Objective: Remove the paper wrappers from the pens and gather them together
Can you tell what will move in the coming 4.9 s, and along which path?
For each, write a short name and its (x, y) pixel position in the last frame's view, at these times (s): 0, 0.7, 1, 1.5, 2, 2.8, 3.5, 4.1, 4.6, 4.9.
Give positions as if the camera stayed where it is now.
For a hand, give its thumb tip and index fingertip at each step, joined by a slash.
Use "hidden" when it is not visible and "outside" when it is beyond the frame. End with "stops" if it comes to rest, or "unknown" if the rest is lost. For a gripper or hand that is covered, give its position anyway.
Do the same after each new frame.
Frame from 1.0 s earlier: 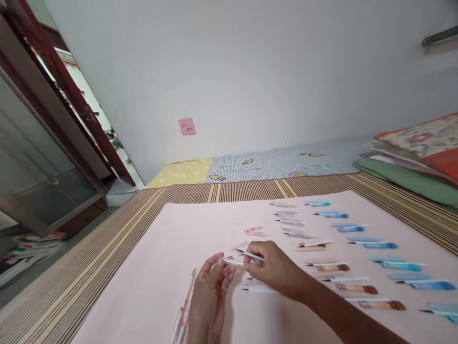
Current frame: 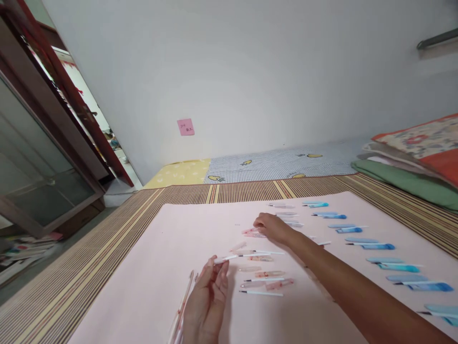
pink patterned pen barrel: (261, 235) (283, 247) (294, 259) (292, 255) (288, 254) (275, 262) (273, 264) (278, 267) (286, 280) (283, 270)
translucent pen grip with refill: (225, 259) (235, 259) (241, 261) (243, 259) (240, 258) (241, 260) (243, 261) (244, 263) (254, 268) (251, 266)
left hand: (215, 262)/(213, 259) (224, 261)/(218, 251) (232, 263)/(225, 253) (233, 264)/(229, 255) (231, 264)/(226, 254) (235, 263)/(229, 254) (237, 263)/(231, 256) (240, 263)/(234, 255) (248, 266)/(241, 258) (243, 265)/(238, 261)

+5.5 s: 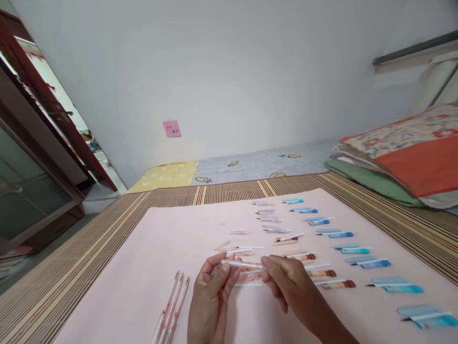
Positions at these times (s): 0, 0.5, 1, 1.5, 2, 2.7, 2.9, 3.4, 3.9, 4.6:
pink patterned pen barrel: (253, 266) (255, 262) (256, 264) (254, 268) (236, 284) hidden hidden hidden hidden hidden
translucent pen grip with refill: (231, 263) (231, 262) (231, 263) (233, 265) (222, 273) hidden hidden hidden hidden hidden
left hand: (228, 263)/(223, 256) (225, 262)/(221, 259) (228, 262)/(223, 257) (229, 261)/(225, 261) (194, 252)/(198, 251) (172, 263)/(173, 257) (174, 263)/(174, 256) (184, 262)/(184, 256) (186, 262)/(186, 256) (210, 260)/(206, 252)
right hand: (261, 258)/(263, 279) (257, 270)/(252, 258) (256, 268)/(253, 257) (256, 270)/(252, 265) (249, 289)/(255, 304) (229, 230)/(226, 235) (219, 222)/(221, 218) (236, 214)/(236, 212) (226, 240)/(226, 241) (227, 248)/(224, 246)

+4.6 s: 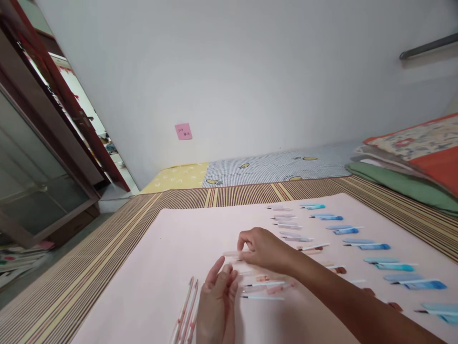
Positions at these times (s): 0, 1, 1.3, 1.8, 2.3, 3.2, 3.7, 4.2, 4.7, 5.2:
white pen refill: hidden hidden hidden hidden hidden (264, 253) (273, 248) (272, 250) (269, 256) (251, 256)
translucent pink pen grip: (233, 254) (240, 263) (245, 264) (248, 263) (246, 264) (220, 257) (239, 259) (240, 261) stops
left hand: (227, 267)/(222, 258) (234, 271)/(233, 266) (241, 270)/(239, 265) (242, 271)/(243, 263) (242, 271)/(243, 264) (217, 266)/(220, 252) (232, 268)/(231, 263) (235, 269)/(235, 264) stops
right hand: (244, 255)/(241, 253) (268, 245)/(263, 247) (258, 244)/(257, 246) (255, 250)/(254, 248) (251, 251)/(250, 250) (285, 253)/(282, 259) (298, 246)/(298, 250) (294, 245)/(296, 252) (290, 250)/(291, 261) (271, 238)/(262, 233)

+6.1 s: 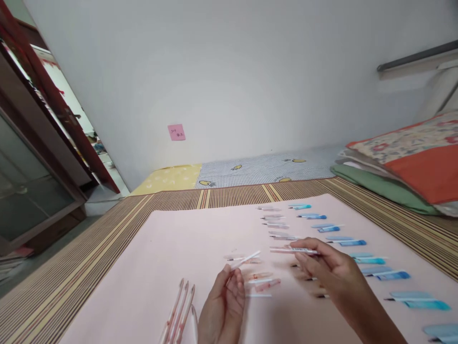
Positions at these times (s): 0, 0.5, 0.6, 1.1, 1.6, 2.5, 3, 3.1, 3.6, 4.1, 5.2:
white pen refill: (248, 259) (249, 268) (249, 270) (256, 267) (251, 264) (254, 270) hidden hidden hidden hidden hidden
translucent pink pen grip: (235, 268) (238, 269) (240, 271) (241, 269) (238, 268) (243, 271) (242, 271) (243, 270) (239, 266) (234, 265) (232, 267)
pink patterned pen barrel: (293, 250) (284, 263) (280, 265) (288, 258) (292, 262) (284, 268) (274, 267) (276, 268) (276, 267) (274, 268) (271, 270)
left hand: (231, 269)/(228, 267) (237, 269)/(237, 270) (240, 268)/(238, 270) (236, 268)/(232, 269) (233, 269)/(231, 269) (236, 270)/(237, 270) (236, 269)/(235, 271) (237, 268)/(234, 272) (234, 266)/(232, 260) (228, 264)/(229, 256) (234, 265)/(233, 262)
right hand: (297, 250)/(292, 248) (289, 266)/(283, 263) (284, 267)/(278, 263) (294, 260)/(286, 258) (296, 264)/(288, 262) (292, 271)/(283, 269) (287, 267)/(276, 266) (285, 269)/(275, 267) (277, 267)/(272, 274) (277, 267)/(272, 278) (269, 266)/(269, 285)

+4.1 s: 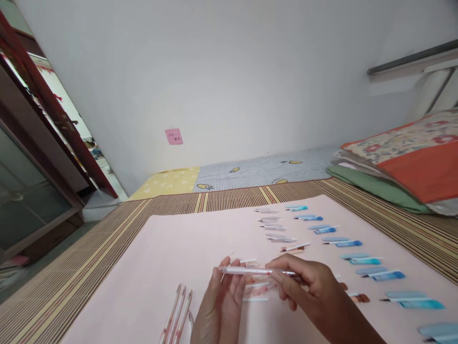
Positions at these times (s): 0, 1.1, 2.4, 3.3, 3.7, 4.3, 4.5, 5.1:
pink patterned pen barrel: (267, 272) (265, 275) outside (195, 339) stops
left hand: (224, 268)/(226, 261) (230, 269)/(229, 267) (181, 315)/(180, 299) (192, 270)/(193, 267) (194, 269)/(196, 267) stops
right hand: (271, 271)/(268, 281) (264, 270)/(265, 289) outside/(197, 317) (228, 253)/(230, 250) (238, 247)/(242, 246) (231, 261)/(232, 264) (225, 264)/(229, 260) (235, 253)/(234, 257)

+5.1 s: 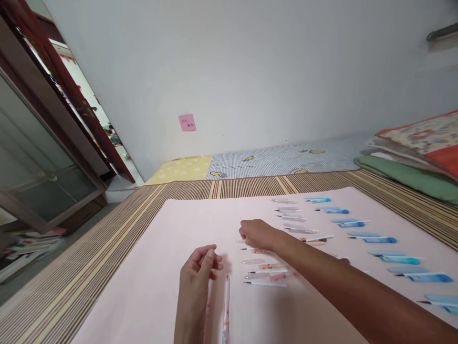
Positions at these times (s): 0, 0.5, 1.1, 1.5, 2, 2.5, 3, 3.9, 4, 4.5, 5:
translucent pink pen grip: (243, 241) (235, 243) (233, 245) (212, 245) (221, 248) (223, 249) (219, 248) (231, 248) (232, 248) (232, 247) (244, 251)
white pen refill: (253, 249) (253, 249) (253, 249) (253, 249) (256, 245) (255, 244) (256, 252) (245, 250) (245, 250) (265, 234) (286, 249)
left hand: (214, 249)/(216, 248) (232, 252)/(228, 244) (232, 251)/(227, 246) (210, 254)/(209, 241) (219, 254)/(218, 245) (220, 255)/(219, 248) (218, 252)/(216, 248) (222, 250)/(220, 248) (225, 251)/(221, 248) (233, 251)/(226, 248) (240, 254)/(234, 250)
right hand: (250, 239)/(248, 242) (242, 242)/(236, 245) (239, 243)/(236, 243) (274, 228)/(269, 233) (274, 242)/(273, 249) (274, 244)/(272, 250) (273, 243)/(268, 249) (257, 249)/(248, 249) (255, 250)/(248, 249) (263, 232)/(263, 236) (287, 248)/(284, 251)

